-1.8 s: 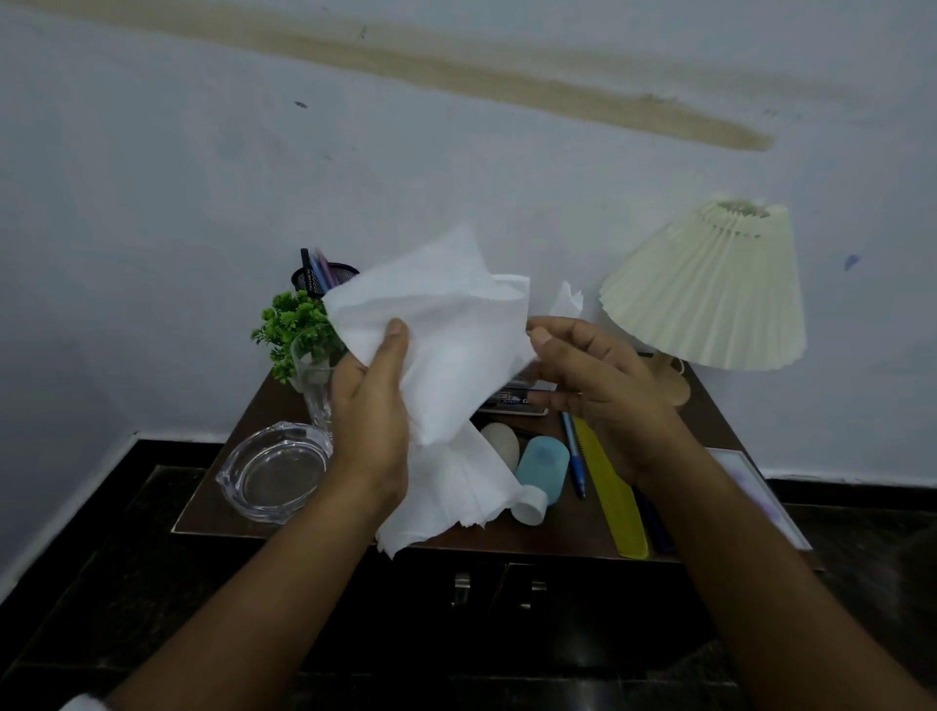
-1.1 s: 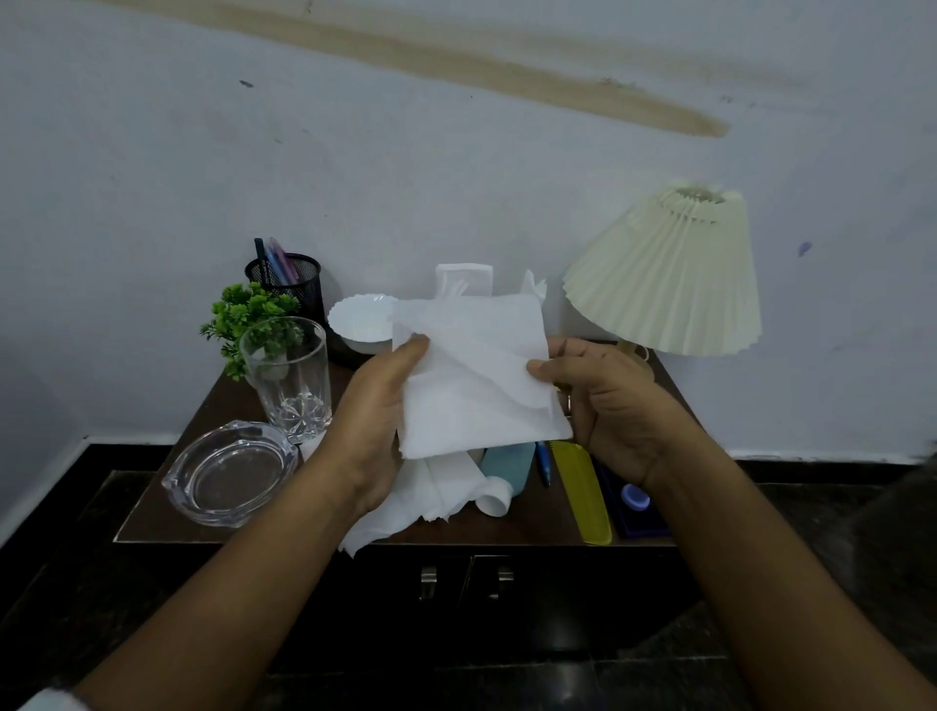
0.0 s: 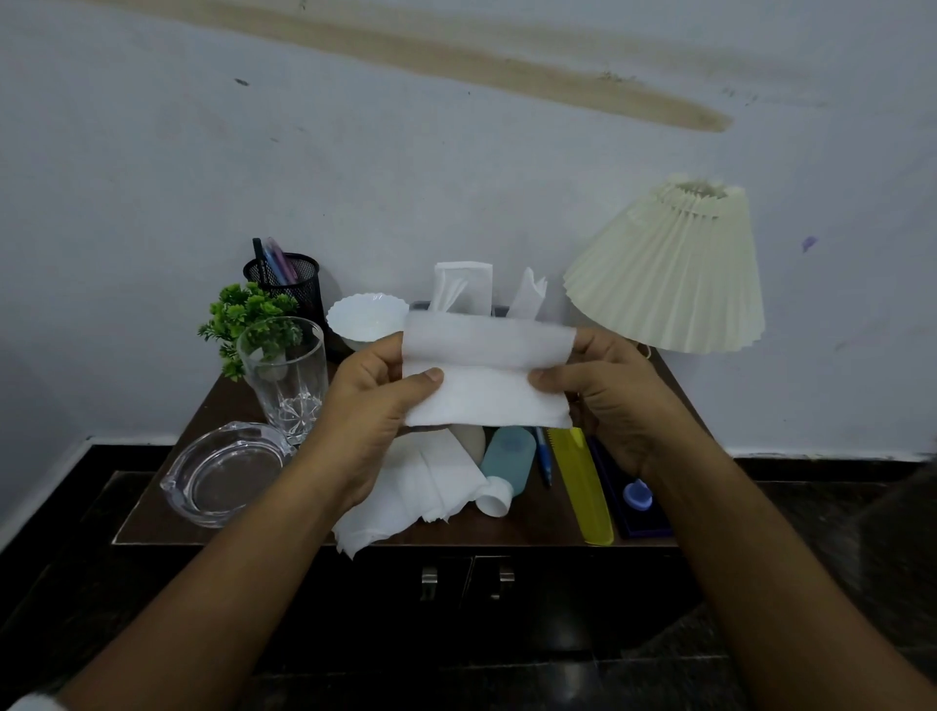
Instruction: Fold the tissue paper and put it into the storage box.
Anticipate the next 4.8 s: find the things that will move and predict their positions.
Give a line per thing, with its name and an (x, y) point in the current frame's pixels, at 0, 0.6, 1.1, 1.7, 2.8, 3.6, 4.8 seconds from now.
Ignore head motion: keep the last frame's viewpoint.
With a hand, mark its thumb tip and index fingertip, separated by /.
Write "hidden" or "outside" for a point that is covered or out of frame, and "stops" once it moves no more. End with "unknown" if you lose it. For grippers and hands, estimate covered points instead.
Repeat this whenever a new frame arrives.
white tissue paper: (486, 371) (478, 382) (470, 378) (476, 393) (468, 375) (531, 358) (474, 334)
left hand: (434, 374)/(448, 338) (444, 372)/(445, 344) (451, 358)/(445, 326) (453, 365)/(461, 346) (405, 334)/(419, 337) (467, 346)/(443, 302) (467, 361)/(479, 333)
right hand: (533, 379)/(525, 351) (561, 314)/(541, 300) (492, 364)/(482, 377) (498, 356)/(486, 365) (523, 373)/(523, 373) (581, 356)/(577, 341) (495, 372)/(496, 359)

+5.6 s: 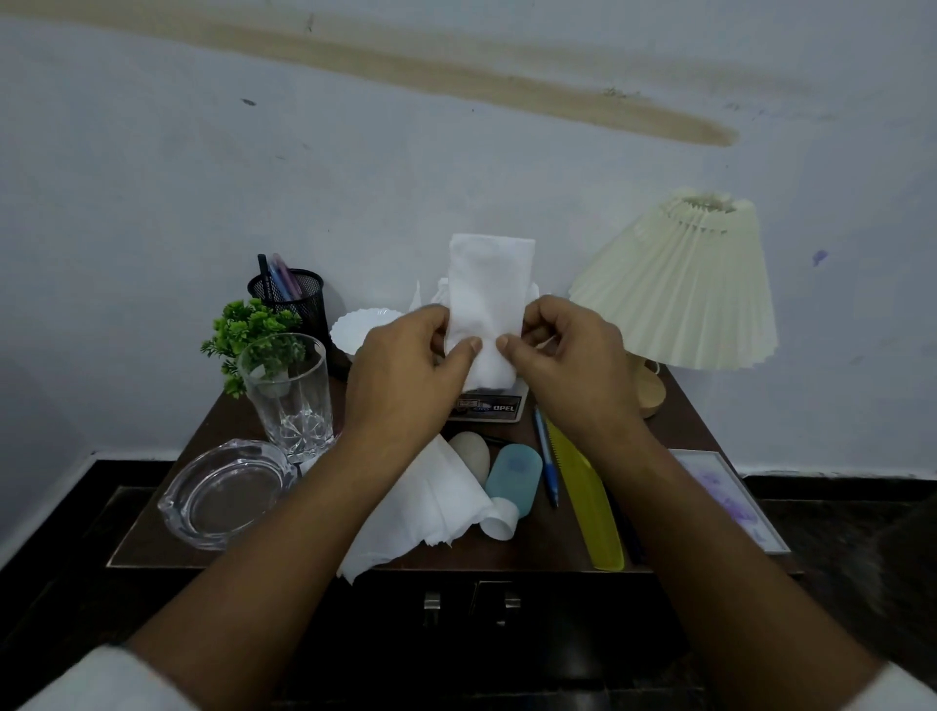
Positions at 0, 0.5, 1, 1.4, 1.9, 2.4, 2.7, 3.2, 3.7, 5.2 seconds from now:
white tissue paper: (488, 308) (494, 285) (486, 290) (477, 308) (468, 317) (470, 318) (470, 329) (471, 333) (465, 320) (465, 320)
white tissue paper: (420, 503) (420, 503) (420, 503) (420, 503) (420, 503) (420, 503) (420, 503) (420, 503) (420, 503) (484, 441)
left hand: (472, 336)/(458, 350) (462, 300)/(448, 309) (462, 304)/(442, 309) (458, 321)/(443, 319) (457, 324)/(442, 324) (456, 319)/(440, 324) (459, 326)/(448, 320) (460, 328)/(444, 324) (439, 370)/(438, 361) (428, 392)/(444, 349)
right hand: (504, 335)/(515, 338) (505, 311)/(506, 300) (508, 314)/(509, 310) (499, 328)/(500, 324) (501, 321)/(499, 320) (495, 326)/(495, 311) (493, 322)/(494, 310) (498, 323)/(501, 305) (468, 405)/(467, 394) (523, 360)/(516, 329)

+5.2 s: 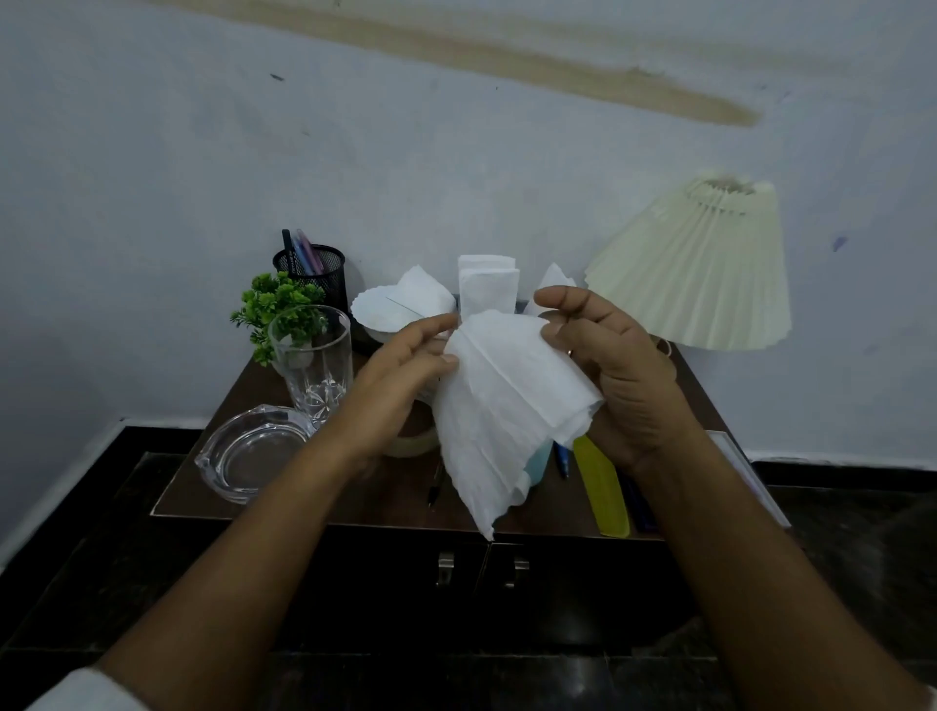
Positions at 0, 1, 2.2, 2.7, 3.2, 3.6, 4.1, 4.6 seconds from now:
white tissue paper: (505, 403) (450, 384) (477, 372) (482, 378) (484, 375) (498, 375) (486, 374) (489, 362)
left hand: (448, 363)/(463, 323) (431, 327)/(437, 318) (423, 325)/(425, 317) (424, 332)/(427, 299) (427, 333)/(427, 317) (440, 323)/(434, 323) (449, 349)/(452, 325) (442, 347)/(451, 317)
right hand: (541, 333)/(535, 303) (520, 331)/(524, 368) (531, 335)/(534, 320) (547, 327)/(556, 306) (542, 338)/(544, 323) (555, 320)/(555, 320) (524, 346)/(508, 335) (540, 340)/(530, 312)

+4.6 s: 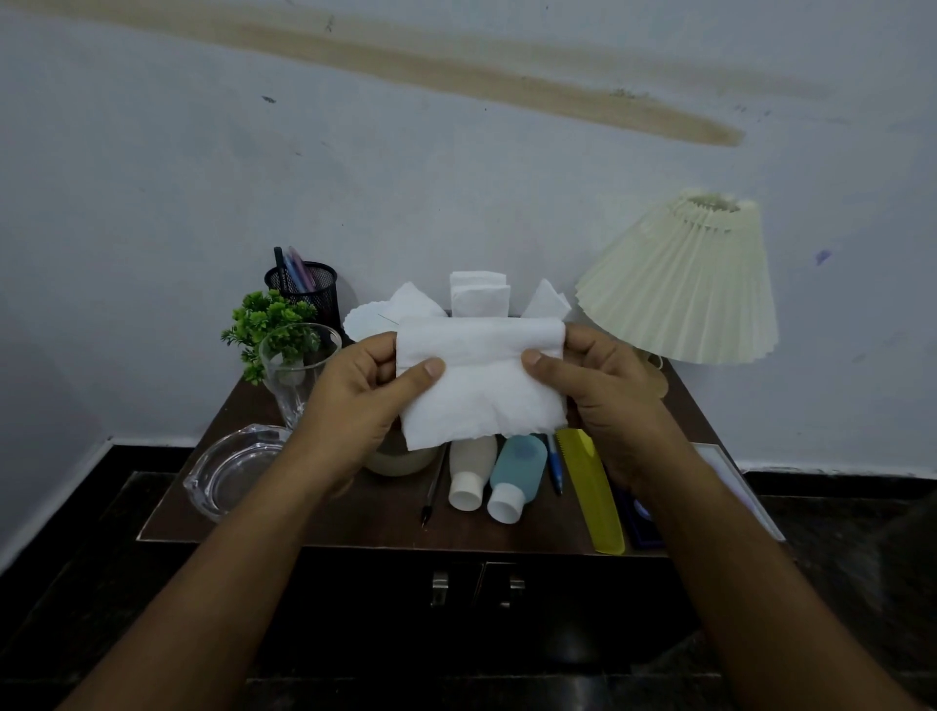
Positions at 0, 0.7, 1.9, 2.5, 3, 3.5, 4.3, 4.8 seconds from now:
white tissue paper: (480, 380) (490, 374) (471, 374) (479, 373) (483, 343) (488, 294) (494, 291) (485, 313)
left hand: (434, 365)/(442, 335) (400, 337)/(430, 346) (446, 378)/(429, 339) (456, 402)/(467, 339) (463, 393)/(473, 318) (461, 338)/(483, 310) (445, 332)/(475, 309) (436, 350)/(466, 332)
right hand: (531, 357)/(521, 330) (563, 358)/(537, 357) (483, 382)/(514, 382) (500, 392)/(487, 361) (509, 382)/(498, 341) (525, 355)/(512, 315) (519, 359)/(507, 319) (517, 368)/(506, 340)

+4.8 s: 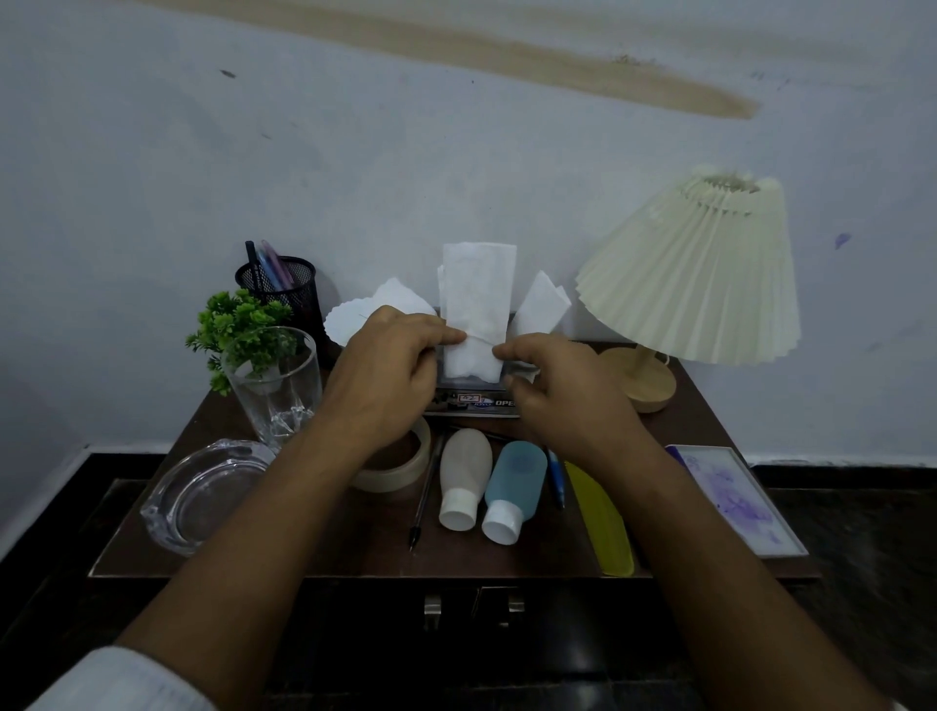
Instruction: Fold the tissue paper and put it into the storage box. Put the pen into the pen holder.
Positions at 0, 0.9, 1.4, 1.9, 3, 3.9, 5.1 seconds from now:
white tissue paper: (477, 311) (476, 326) (473, 332) (475, 333) (472, 343) (483, 312) (483, 312)
grey plastic storage box: (474, 391) (474, 391) (474, 391) (474, 391) (474, 391) (480, 373) (484, 339)
left hand: (423, 353)/(457, 331) (435, 369)/(461, 347) (447, 363)/(465, 336) (442, 368)/(460, 346) (453, 375)/(461, 354) (442, 371)/(421, 346) (457, 362)/(456, 334)
right hand: (513, 371)/(501, 340) (491, 381)/(488, 342) (495, 375)/(485, 349) (500, 376)/(492, 343) (501, 383)/(492, 348) (521, 379)/(537, 339) (513, 380)/(519, 339)

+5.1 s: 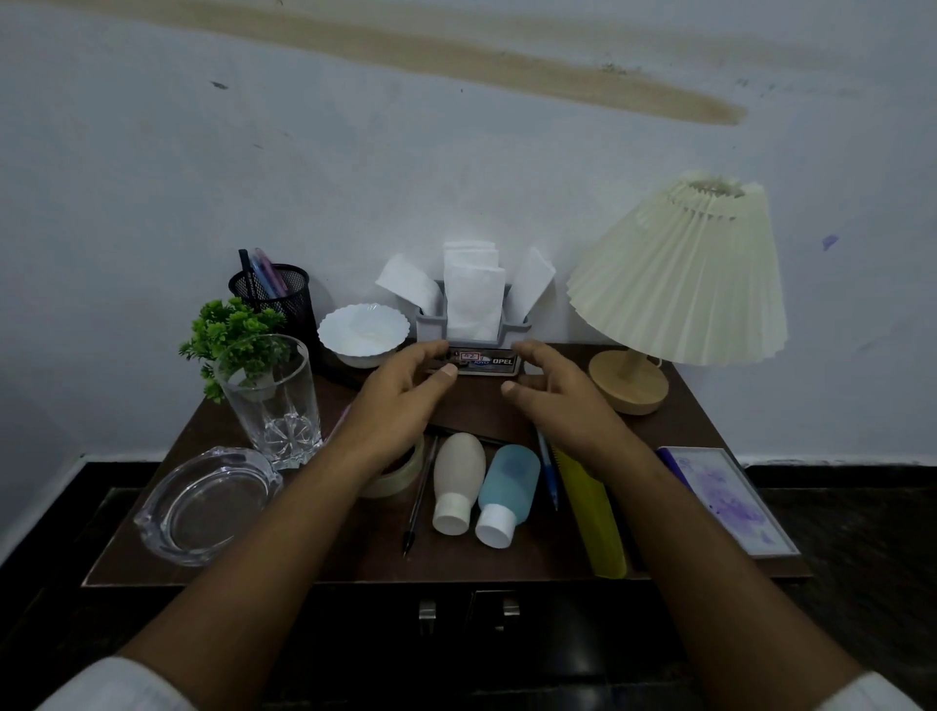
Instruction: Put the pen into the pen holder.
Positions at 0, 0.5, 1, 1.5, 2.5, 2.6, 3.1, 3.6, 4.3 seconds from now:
grey plastic storage box: (474, 344) (477, 368) stops
beige squeeze bottle: (458, 479) (471, 471) (461, 471) (469, 389) (461, 384) (462, 390) (450, 392) stops
blue squeeze bottle: (508, 491) (507, 492) (504, 496) (528, 386) (510, 388) stops
black ballpoint pen: (420, 498) (420, 498) (420, 498) (420, 498) (420, 498) (420, 498) (459, 486) (501, 564) (551, 544)
left hand: (449, 367)/(448, 339) (469, 458)/(460, 432) (476, 497)/(442, 435) (476, 404)/(461, 364) (462, 402)/(442, 353) (459, 412)/(446, 368) (442, 508)/(425, 497) (477, 532)/(435, 512) (505, 527)/(500, 506)
right hand: (505, 384)/(511, 344) (492, 474)/(526, 462) (478, 499)/(513, 462) (522, 394)/(550, 360) (514, 408)/(542, 364) (516, 420)/(540, 378) (507, 489)/(505, 472) (491, 487)/(494, 459) (510, 472)/(515, 463)

